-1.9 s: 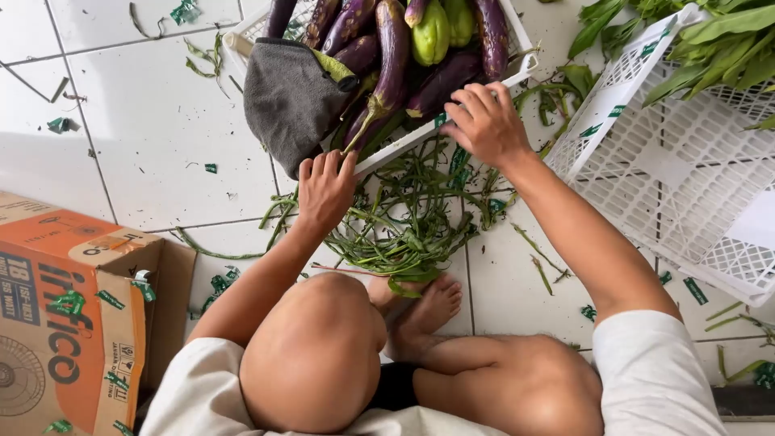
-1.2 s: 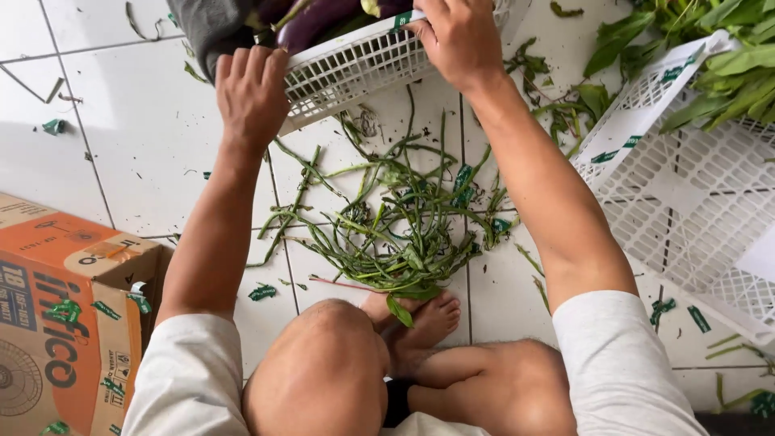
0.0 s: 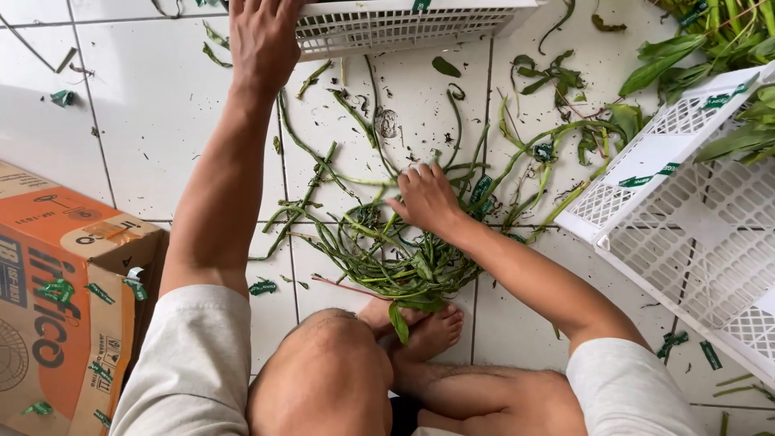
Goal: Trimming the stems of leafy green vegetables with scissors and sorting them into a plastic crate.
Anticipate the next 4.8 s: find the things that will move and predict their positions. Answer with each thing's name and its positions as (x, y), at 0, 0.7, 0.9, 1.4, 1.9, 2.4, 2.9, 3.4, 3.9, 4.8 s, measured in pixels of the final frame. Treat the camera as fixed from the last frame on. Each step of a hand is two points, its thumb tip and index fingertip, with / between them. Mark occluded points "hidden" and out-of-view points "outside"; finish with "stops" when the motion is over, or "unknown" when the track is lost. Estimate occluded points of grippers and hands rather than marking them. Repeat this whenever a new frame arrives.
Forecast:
empty white plastic crate: (696, 224) (696, 224) (696, 224) (696, 224) (696, 224) (696, 224) (696, 224) (696, 224) (696, 224) outside
pile of green stem and leaf scraps: (406, 248) (521, 266) (521, 266) (517, 274) (539, 234) (536, 226) (544, 204) (542, 187) (546, 191) (589, 232)
right hand: (389, 201)/(409, 190) (542, 155)/(593, 146) (541, 165)/(589, 151) (472, 272)/(494, 224) (532, 190)/(588, 183) (529, 186)/(582, 179) (500, 179)/(548, 162) (470, 188)/(529, 152) (480, 195)/(534, 147) (730, 272)/(756, 274)

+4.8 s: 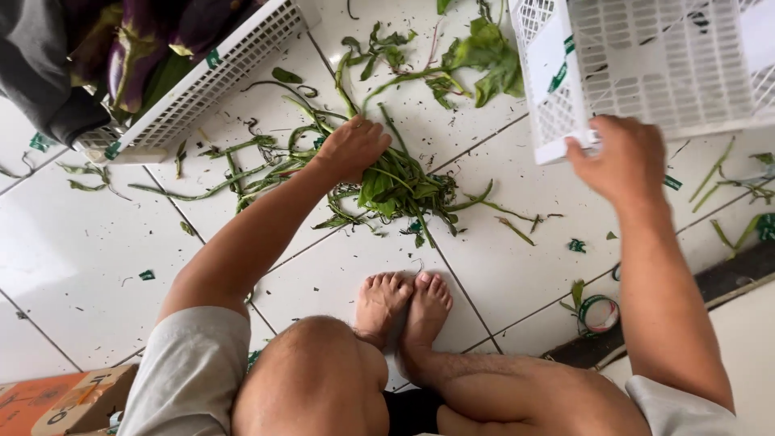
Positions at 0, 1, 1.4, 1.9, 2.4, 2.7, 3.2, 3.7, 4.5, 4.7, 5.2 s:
empty white plastic crate: (648, 61) (608, 92) stops
pile of green stem and leaf scraps: (394, 184) (392, 177) (391, 191) (369, 198) (344, 193) (340, 206) (324, 239) hidden hidden hidden hidden
bunch of long green beans: (232, 179) (232, 179) (232, 179) (232, 179) (232, 179) (232, 179) (232, 179) (232, 179) (256, 217) (238, 190) (227, 159)
small green stem scraps: hidden hidden hidden hidden hidden hidden hidden (268, 242) (324, 243) (332, 244) (308, 263)
left hand: (358, 159)/(379, 138) (364, 190)/(368, 125) (350, 197)/(348, 158) (325, 209)/(328, 166) (322, 198)/(331, 158) (331, 198)/(348, 168) (320, 242)/(326, 222) (175, 367)/(169, 324) (242, 281)/(237, 272) (213, 258)/(210, 248) (218, 202)/(189, 172)
right hand: (574, 141)/(594, 130) (395, 102)/(413, 68) (424, 90)/(435, 67) (378, 148)/(373, 143) (335, 207)/(375, 161) (352, 238)/(354, 192) (348, 255)/(333, 226) (2, 268)/outside (375, 240)/(371, 229) (368, 239)/(369, 233) (312, 267)/(300, 261)

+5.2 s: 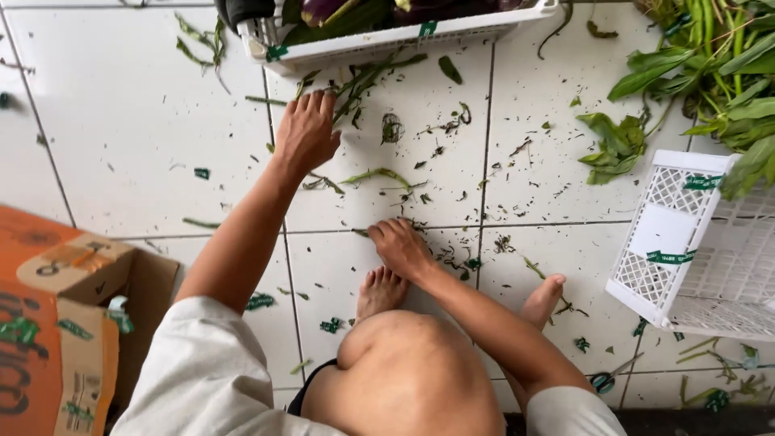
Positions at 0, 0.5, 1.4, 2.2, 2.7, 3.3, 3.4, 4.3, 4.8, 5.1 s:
white crate of eggplants: (394, 27) (394, 27) (394, 27) (394, 27) (394, 27) (394, 27) outside (405, 45) stops
bunch of long green beans: (351, 94) (356, 107) (353, 99) (342, 138) (199, 104) outside outside hidden hidden hidden
small green stem scraps: (375, 230) (375, 169) (452, 72) (380, 115) hidden hidden hidden hidden hidden hidden
left hand: (333, 131)/(330, 90) (343, 115)/(346, 98) (381, 64)/(378, 66) (343, 155)/(334, 153) outside (331, 90)/(329, 47) (332, 79)/(331, 50) (372, 137)/(368, 144) (373, 135)/(366, 141) (369, 131)/(366, 137)
right hand: (380, 236)/(374, 226) (393, 178)/(388, 169) (455, 86)/(458, 75) (384, 129)/(386, 121) unknown

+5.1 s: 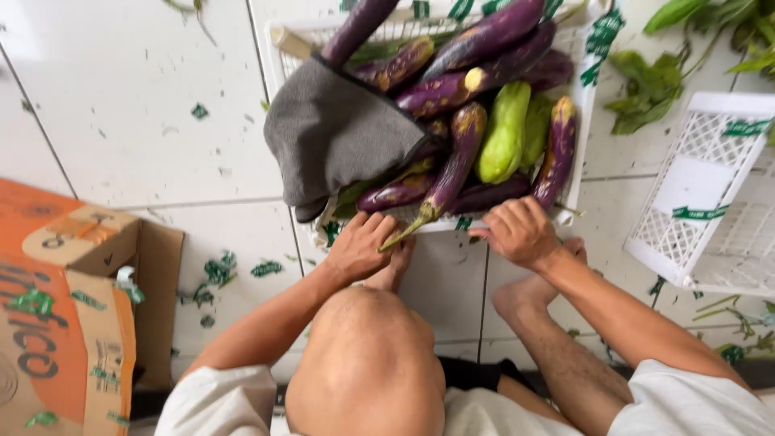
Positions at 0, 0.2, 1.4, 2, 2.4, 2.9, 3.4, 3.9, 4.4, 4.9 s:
white crate of eggplants: (436, 121) (431, 118) (430, 128) (414, 89) stops
empty white plastic crate: (714, 200) (714, 200) (752, 179) (669, 209) (658, 191) (670, 186) (680, 182) (655, 202) stops
left hand: (401, 227)/(397, 228) (402, 233)/(396, 236) (394, 267)/(401, 244) (403, 272)/(394, 259) (409, 258)/(403, 239) (532, 253)/(524, 243) outside (715, 332)/(761, 282) (397, 272)/(390, 247) (389, 248)/(394, 229)
right hand: (472, 227)/(490, 214) (471, 231)/(489, 216) (665, 254)/(708, 247) (597, 284)/(594, 247) (747, 283)/(755, 289) (725, 272)/(720, 269) (721, 259)/(706, 253) (732, 311)/(720, 309) (643, 339)/(648, 331) outside

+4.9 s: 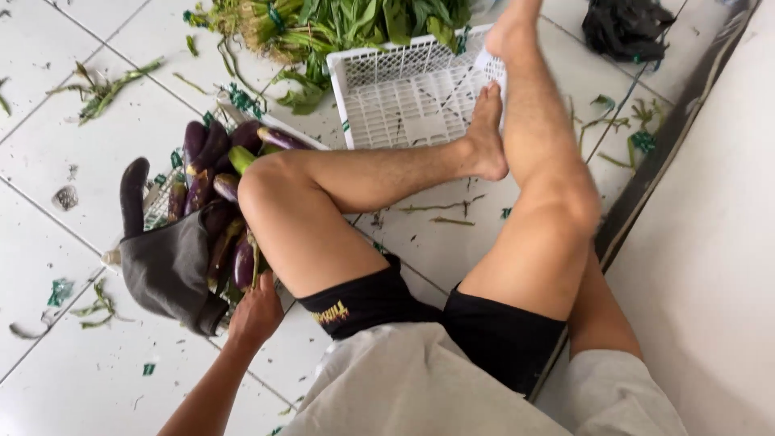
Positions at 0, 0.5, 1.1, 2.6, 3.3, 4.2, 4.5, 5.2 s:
empty white plastic crate: (418, 103) (418, 103) (418, 103) (494, 108) (483, 78) (452, 100) (444, 134) (444, 134)
teal-handled scissors: hidden hidden hidden (362, 182) hidden (352, 164) (336, 183) (286, 109)
left hand: (270, 298)/(267, 285) (285, 277)/(263, 301) (383, 144)/(383, 139) (398, 174)/(370, 177) (379, 116)/(366, 119) (369, 169)/(360, 169) (352, 185)/(346, 190) (319, 123)/(294, 108)
right hand: outside outside (575, 14)/(574, 7) (519, 128)/(531, 108) (521, 153)/(537, 151) (532, 161)/(541, 149) (521, 161)/(529, 156) (537, 57)/(543, 55)

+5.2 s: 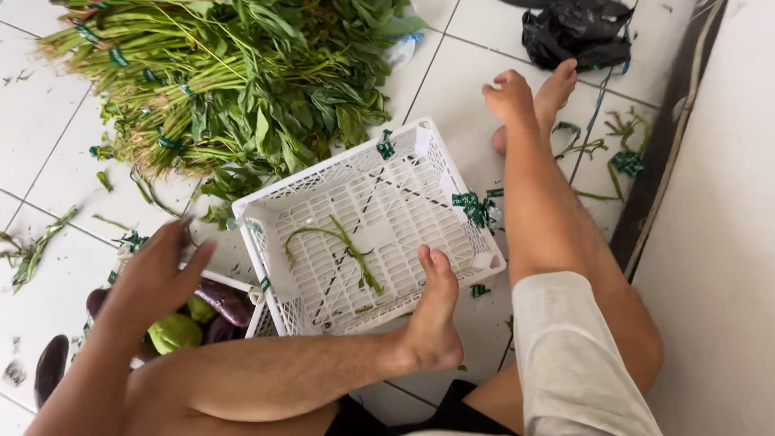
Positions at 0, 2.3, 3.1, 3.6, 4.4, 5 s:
teal-handled scissors: (185, 224) (260, 255) (259, 231) (266, 229) (275, 223) (222, 280)
bunch of leafy greens with reddish stems: hidden (263, 53) (263, 53) outside (324, 96) (334, 117)
left hand: (208, 247)/(187, 226) (267, 260)/(258, 248) (261, 240)/(255, 224) (272, 235)/(265, 218) (274, 223)/(272, 217) (199, 274)/(243, 265)
right hand: (487, 89)/(496, 84) (492, 43)/(502, 38) (412, 46)/(434, 68) (117, 49)/outside (209, 80)/(225, 61) (275, 278)/(277, 268)

